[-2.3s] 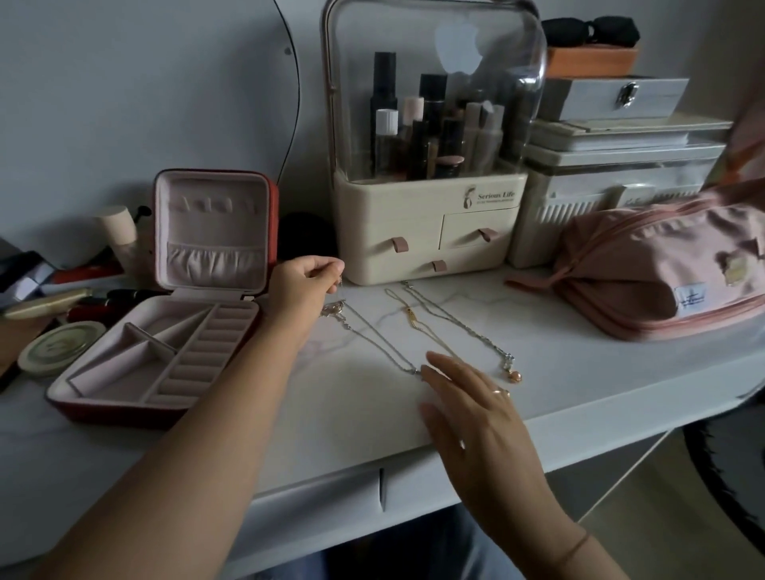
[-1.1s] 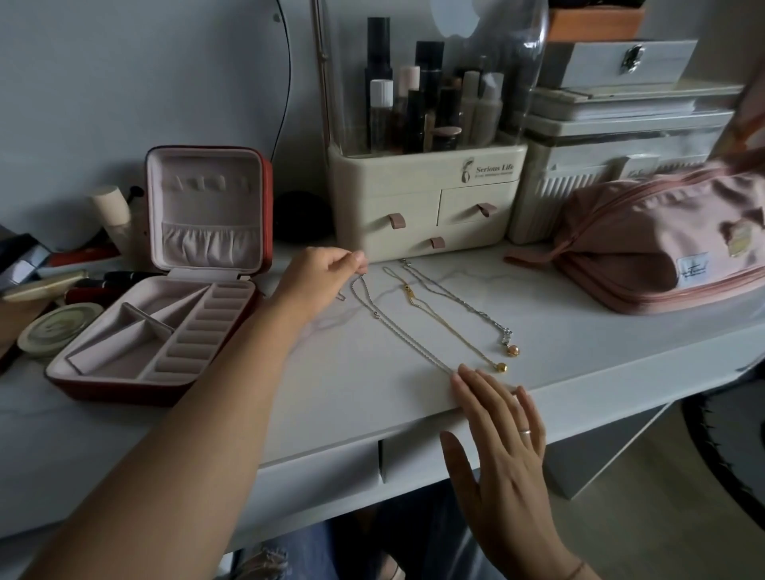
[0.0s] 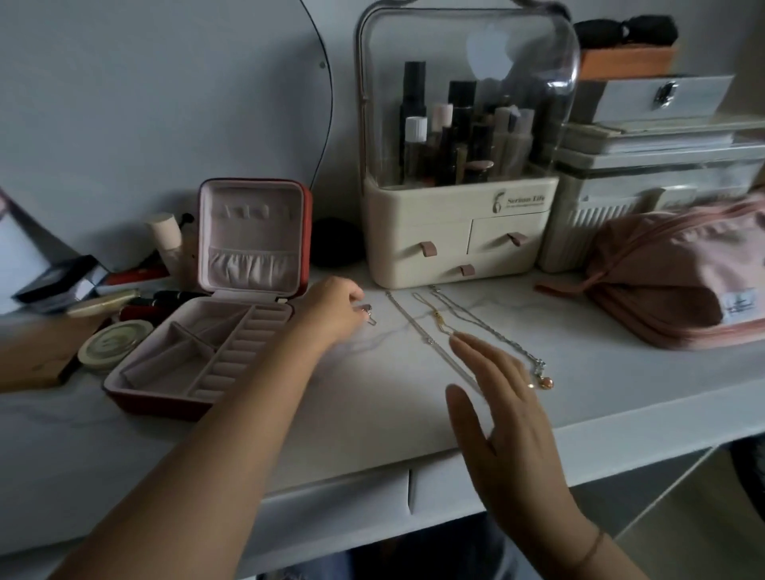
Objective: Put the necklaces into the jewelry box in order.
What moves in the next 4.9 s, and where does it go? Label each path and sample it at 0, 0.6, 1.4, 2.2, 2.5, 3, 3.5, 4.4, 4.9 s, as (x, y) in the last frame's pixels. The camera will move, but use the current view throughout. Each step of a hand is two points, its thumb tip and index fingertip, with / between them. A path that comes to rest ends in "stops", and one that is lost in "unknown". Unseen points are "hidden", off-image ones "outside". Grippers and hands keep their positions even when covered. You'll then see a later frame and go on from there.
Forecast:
thin necklace with oval pendant: (367, 313) (363, 320) (324, 267) (332, 259) (332, 264) (313, 278) (322, 309) (358, 245) (378, 279)
left hand: (364, 309)/(363, 295) (359, 292)/(368, 296) (342, 165)/(346, 171) (346, 119)/(347, 139) (316, 113)/(325, 123) (341, 110)/(355, 89) (312, 186)/(331, 190) (361, 124)/(364, 152) (345, 171)/(353, 182)
right hand: (453, 386)/(448, 338) (367, 326)/(367, 306) (349, 350)/(356, 310) (346, 338)/(330, 350) (358, 343)/(348, 354) (313, 364)/(307, 363) (404, 390)/(400, 410) (341, 325)/(350, 302) (413, 377)/(401, 355)

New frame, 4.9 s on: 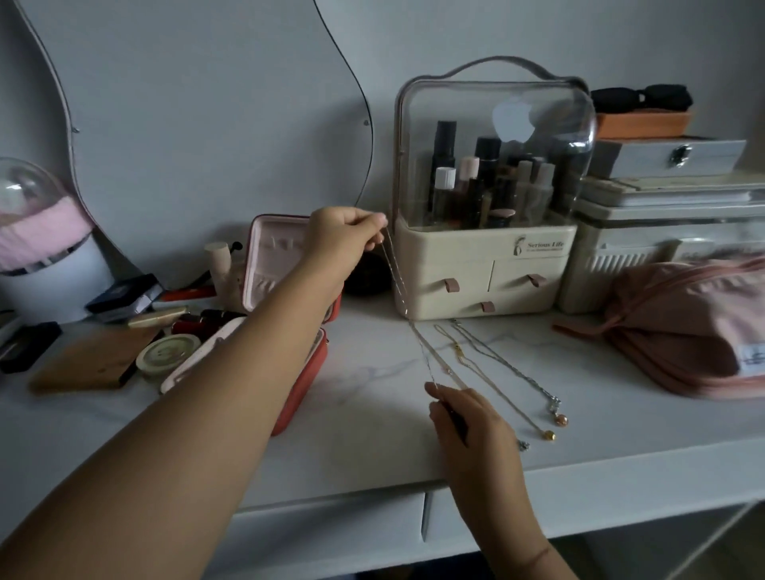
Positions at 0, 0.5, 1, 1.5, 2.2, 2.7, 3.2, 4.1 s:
red jewelry box with pink lining: (273, 269) (273, 269) (273, 269) (273, 269) (278, 338) (312, 358) (329, 355) (329, 357)
thin necklace with oval pendant: (406, 311) (433, 374) (423, 380) (419, 387) (419, 387) (419, 387) (440, 396) (441, 397)
left hand: (381, 214)/(387, 224) (392, 288)/(394, 297) (390, 310)/(388, 316) (381, 292)/(378, 299) (224, 331)/(231, 332) (258, 355)/(270, 380) (251, 278)/(274, 292) (252, 290)/(280, 299)
right hand: (433, 403)/(422, 382) (461, 452)/(462, 441) (465, 447)/(458, 440) (415, 407)/(423, 380) (315, 345)/(316, 336) (361, 381)/(360, 366) (391, 325)/(398, 329) (395, 324)/(404, 328)

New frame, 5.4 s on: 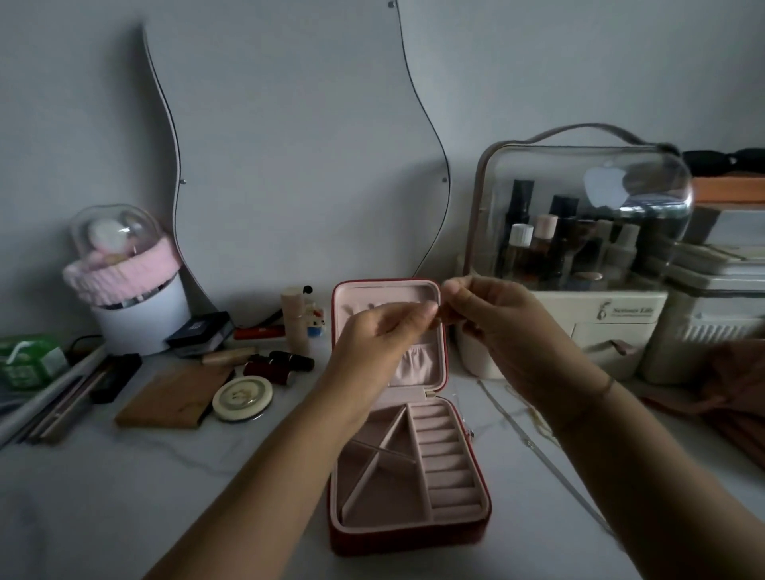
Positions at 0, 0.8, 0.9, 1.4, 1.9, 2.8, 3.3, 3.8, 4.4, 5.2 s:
red jewelry box with pink lining: (404, 419) (404, 419) (404, 419) (404, 419) (404, 419) (404, 419) (404, 419) (395, 408) (392, 407) (397, 411)
thin necklace with oval pendant: (457, 371) (389, 341) (390, 340) (367, 371) (358, 341) (356, 348) (345, 330) (366, 356) (369, 347) (355, 329)
left hand: (435, 303)/(441, 308) (370, 254)/(381, 254) (364, 250)/(376, 255) (358, 304)/(356, 300) (345, 296)/(334, 307) (348, 311)/(337, 324) (363, 355)/(354, 359) (358, 349)/(358, 348) (355, 331)/(361, 337) (347, 331)/(358, 350)
right hand: (447, 282)/(431, 302) (400, 260)/(394, 278) (402, 261)/(393, 279) (381, 305)/(379, 308) (370, 299)/(373, 309) (376, 307)/(380, 317) (355, 336)/(343, 360) (401, 355)/(394, 378) (403, 348)/(394, 370) (403, 312)/(392, 325)

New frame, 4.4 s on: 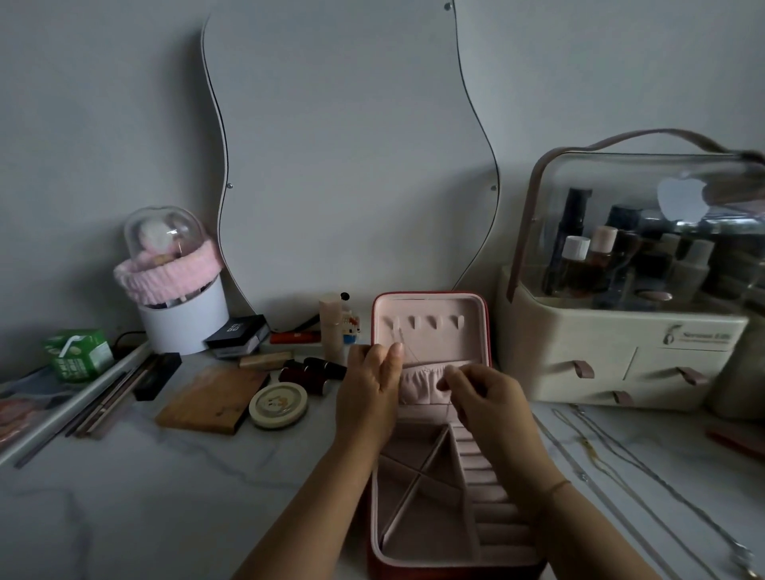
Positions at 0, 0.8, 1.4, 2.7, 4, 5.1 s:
silver necklace with small pendant: hidden hidden (598, 494) (526, 379) (425, 388) (424, 356)
thin necklace with oval pendant: (418, 365) (406, 344) (396, 340) stops
left hand: (398, 345)/(402, 349) (390, 344)/(399, 363) (387, 344)/(374, 330) (512, 320)/(516, 322) (429, 288)/(436, 304) (409, 302)/(401, 311)
right hand: (448, 365)/(438, 388) (448, 326)/(435, 339) (534, 420)/(548, 429) (530, 289)/(516, 311) (458, 328)/(452, 336) (437, 320)/(438, 330)

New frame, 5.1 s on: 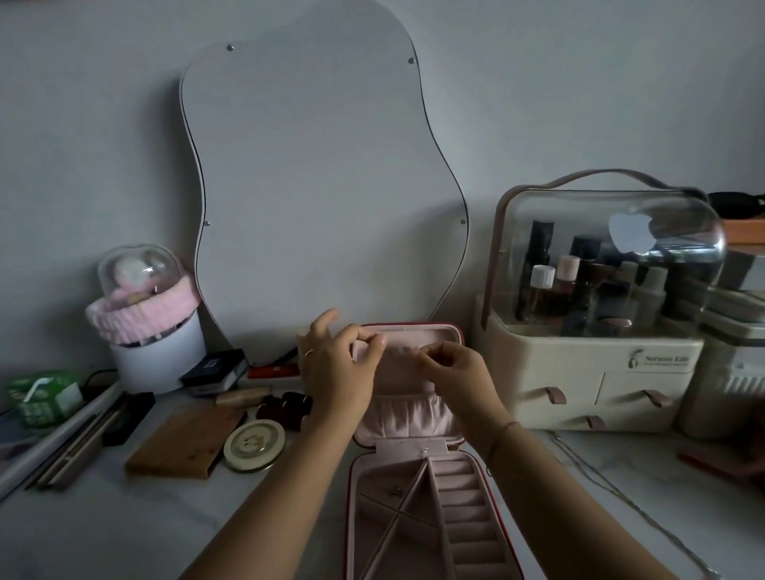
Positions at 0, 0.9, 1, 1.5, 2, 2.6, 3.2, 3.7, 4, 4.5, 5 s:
red jewelry box with pink lining: (418, 454) (418, 454) (418, 454) (418, 454) (415, 472) (421, 469) (421, 467) (415, 463) (413, 464) (420, 456) (420, 456)
silver necklace with small pendant: (400, 389) (399, 411) (399, 411) (394, 399) (410, 411) (396, 373) (397, 381) stops
gold necklace with ball pendant: (583, 507) (583, 507) (583, 507) (583, 507) (583, 507) hidden hidden (615, 529) (611, 524) (564, 529) (505, 427)
left hand: (384, 336)/(376, 345) (385, 354)/(375, 364) (388, 365)/(377, 373) (384, 399)/(385, 400) (368, 391)/(379, 404) (366, 381)/(376, 406) (363, 380)/(379, 392) (358, 375)/(355, 376) (359, 384)/(354, 370) (377, 383)/(350, 363) (447, 337)/(472, 347)
right hand: (412, 352)/(413, 363) (416, 348)/(422, 365) (413, 353)/(422, 372) (404, 379)/(393, 403) (433, 449)/(426, 473) (414, 330)/(401, 346) (444, 378)/(434, 390) (546, 462)/(559, 469) (550, 458)/(563, 473) (514, 433)/(509, 455) (453, 340)/(444, 357)

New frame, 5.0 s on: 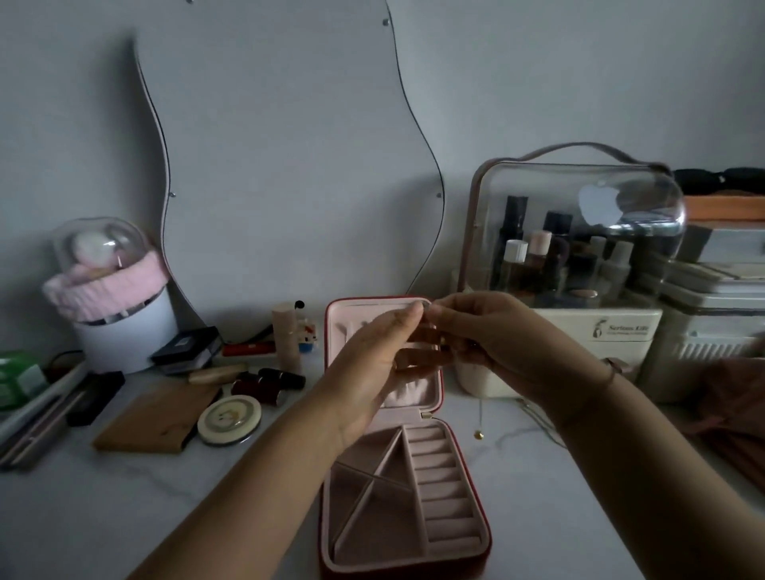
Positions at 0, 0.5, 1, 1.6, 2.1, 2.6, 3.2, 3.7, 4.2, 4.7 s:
gold necklace with ball pendant: (469, 383) (412, 361) (382, 364) (393, 371) (386, 374) (377, 362) (392, 354) (393, 359) (387, 369) (400, 370)
left hand: (418, 304)/(444, 316) (402, 296)/(413, 306) (383, 297)/(389, 300) (393, 285)/(408, 298) (381, 298)/(382, 318) (373, 305)/(362, 318) (374, 299)/(364, 317) (379, 324)/(367, 339) (382, 395)/(373, 397) (379, 362)/(379, 375)
right hand: (425, 308)/(416, 325) (397, 282)/(386, 302) (405, 292)/(393, 308) (404, 294)/(386, 311) (409, 309)/(400, 322) (406, 317)/(409, 325) (417, 316)/(419, 322) (414, 320)/(421, 331) (390, 369)/(383, 384) (407, 390)/(402, 410)

